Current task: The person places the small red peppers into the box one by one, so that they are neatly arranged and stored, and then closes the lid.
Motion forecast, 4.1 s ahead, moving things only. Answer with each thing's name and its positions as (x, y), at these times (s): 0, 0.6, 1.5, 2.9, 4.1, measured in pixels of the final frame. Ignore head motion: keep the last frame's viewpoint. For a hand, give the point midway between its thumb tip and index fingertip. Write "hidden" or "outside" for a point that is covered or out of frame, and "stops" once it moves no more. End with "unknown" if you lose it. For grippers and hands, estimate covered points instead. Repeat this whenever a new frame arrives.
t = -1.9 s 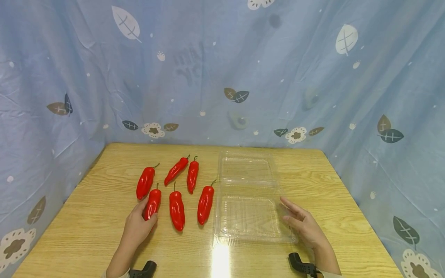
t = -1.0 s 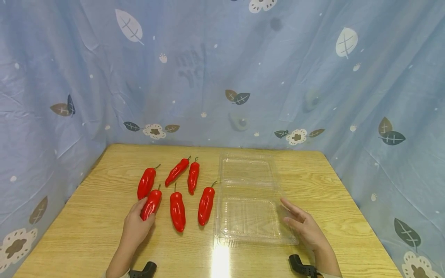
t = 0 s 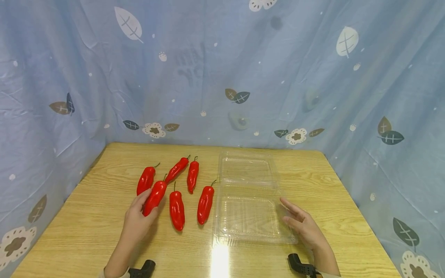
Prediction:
small red pepper: (154, 198) (171, 193) (211, 200) (243, 200) (251, 201)
left hand: (153, 199) (171, 193) (212, 201) (243, 200) (251, 201)

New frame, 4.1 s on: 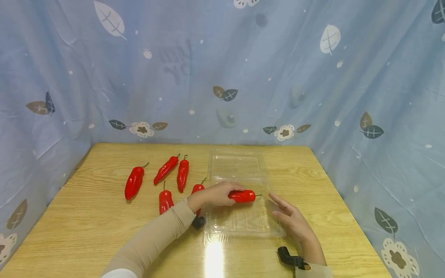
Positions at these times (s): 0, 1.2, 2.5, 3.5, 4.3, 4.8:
left hand: (241, 197) (240, 200) (224, 185) (169, 196) (157, 201) (163, 205)

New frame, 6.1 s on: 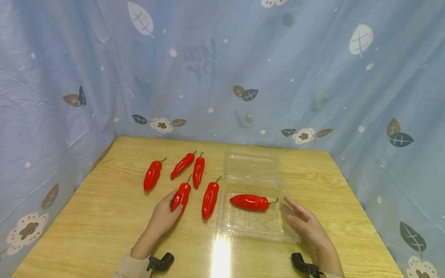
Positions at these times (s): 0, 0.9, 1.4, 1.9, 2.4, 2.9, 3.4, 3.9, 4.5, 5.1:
small red pepper: (180, 200) (180, 198) (177, 197) (176, 194) (180, 191) (197, 189) (221, 193) (241, 201) (251, 206) (249, 211)
left hand: (178, 199) (177, 199) (174, 198) (173, 195) (178, 192) (195, 190) (219, 194) (242, 200) (252, 206) (251, 211)

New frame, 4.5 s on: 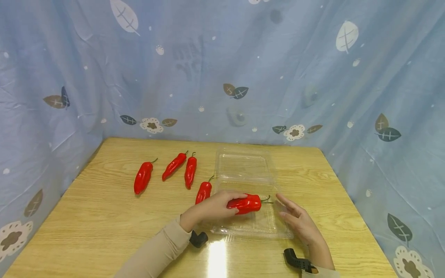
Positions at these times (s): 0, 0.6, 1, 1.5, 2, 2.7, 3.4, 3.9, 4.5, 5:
left hand: (244, 204) (244, 209) (243, 209) (244, 208) (245, 208) (245, 205) (236, 194) (211, 191) (203, 191) (203, 195)

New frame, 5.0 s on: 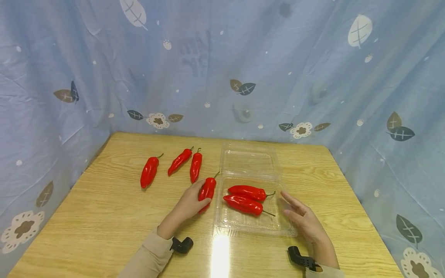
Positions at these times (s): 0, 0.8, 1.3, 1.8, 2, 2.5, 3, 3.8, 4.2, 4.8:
small red pepper: (207, 194) (208, 192) (207, 192) (205, 190) (204, 187) (201, 183) (203, 180) (241, 201) (246, 211) (247, 217)
left hand: (208, 191) (207, 192) (206, 192) (205, 190) (204, 187) (200, 183) (202, 181) (242, 201) (248, 211) (251, 218)

